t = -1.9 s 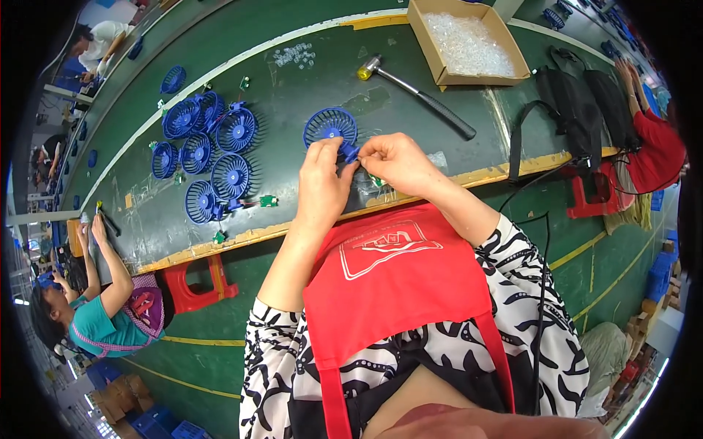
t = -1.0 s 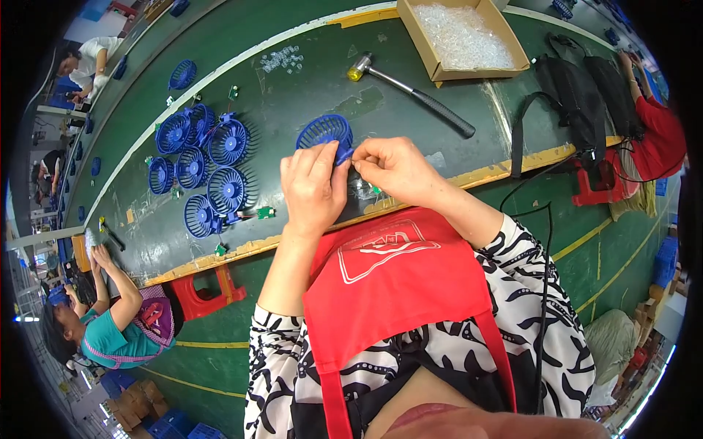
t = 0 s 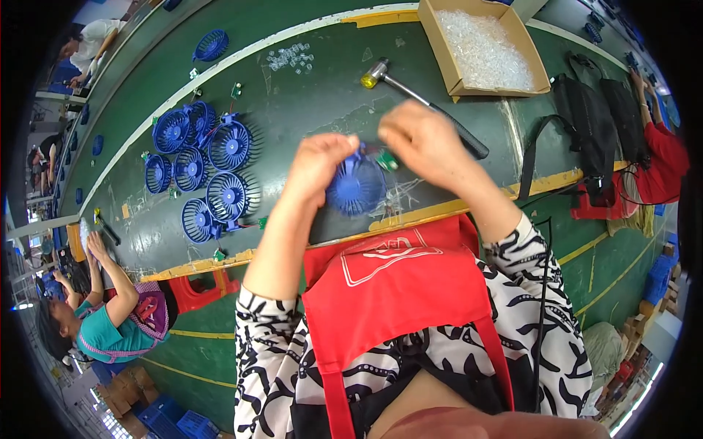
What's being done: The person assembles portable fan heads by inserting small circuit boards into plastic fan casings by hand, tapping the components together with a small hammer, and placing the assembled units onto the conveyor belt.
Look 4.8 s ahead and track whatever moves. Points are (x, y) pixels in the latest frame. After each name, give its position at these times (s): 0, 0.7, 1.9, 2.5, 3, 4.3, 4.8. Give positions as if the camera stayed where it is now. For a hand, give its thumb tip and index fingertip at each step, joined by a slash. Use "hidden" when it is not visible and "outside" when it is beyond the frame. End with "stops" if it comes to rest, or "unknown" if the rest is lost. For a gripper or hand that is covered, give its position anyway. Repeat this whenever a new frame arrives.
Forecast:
blue fan casing with wired circuit board: (356, 184) (337, 164) (337, 171) (359, 161) (369, 169) (300, 156) (253, 12)
small hammer with black handle: (426, 104) (384, 145) (428, 118) stops
left hand: (356, 136)/(358, 149) (365, 176)/(304, 136) (366, 186)/(315, 145) (298, 74)/(292, 73) (323, 135)/(325, 126) (292, 127)/(289, 137) (266, 70)/(252, 62)
right hand: (389, 132)/(390, 125) (387, 154)/(380, 133) (352, 144)/(350, 143) (374, 135)/(369, 133) (373, 136)/(366, 137) (347, 117)/(339, 127) (347, 121)/(339, 127)

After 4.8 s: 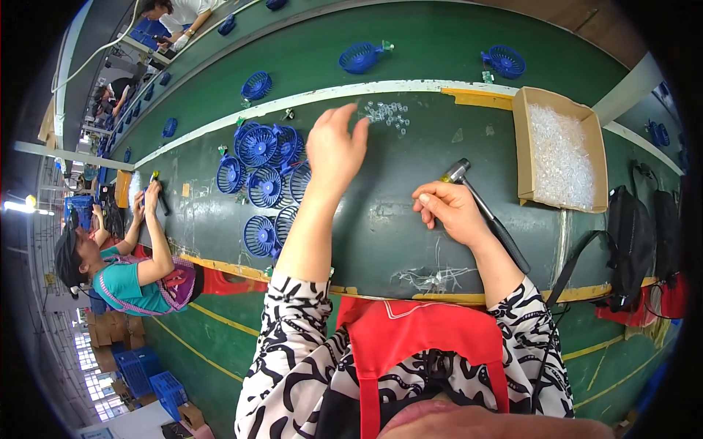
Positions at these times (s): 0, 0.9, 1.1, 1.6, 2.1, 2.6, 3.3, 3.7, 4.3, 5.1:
blue fan casing with wired circuit board: (301, 182) (391, 215) (391, 214) (390, 206) (390, 208) (394, 218) (410, 271) (410, 231) (405, 218) (397, 223)
small hammer with black handle: (488, 214) (488, 214) (488, 214) (488, 214) (488, 214) (488, 214) (488, 214) (493, 212) (455, 225) (490, 207)
left hand: (360, 122)/(348, 108) (385, 242)/(392, 230) (395, 242)/(400, 226) (397, 234)/(396, 214) (398, 237)/(395, 210) (399, 237)/(401, 221) (408, 229)/(415, 227) (426, 195)/(422, 200) (421, 232)/(384, 186) (414, 237)/(378, 191)
right hand: (422, 197)/(413, 199) (444, 169)/(433, 168) (437, 186)/(429, 187) (405, 241)/(406, 240) (412, 242)/(409, 244) (414, 244)/(413, 243) (437, 243)/(439, 241) (477, 212)/(485, 202) (455, 229)/(455, 210) (449, 201)/(450, 189)

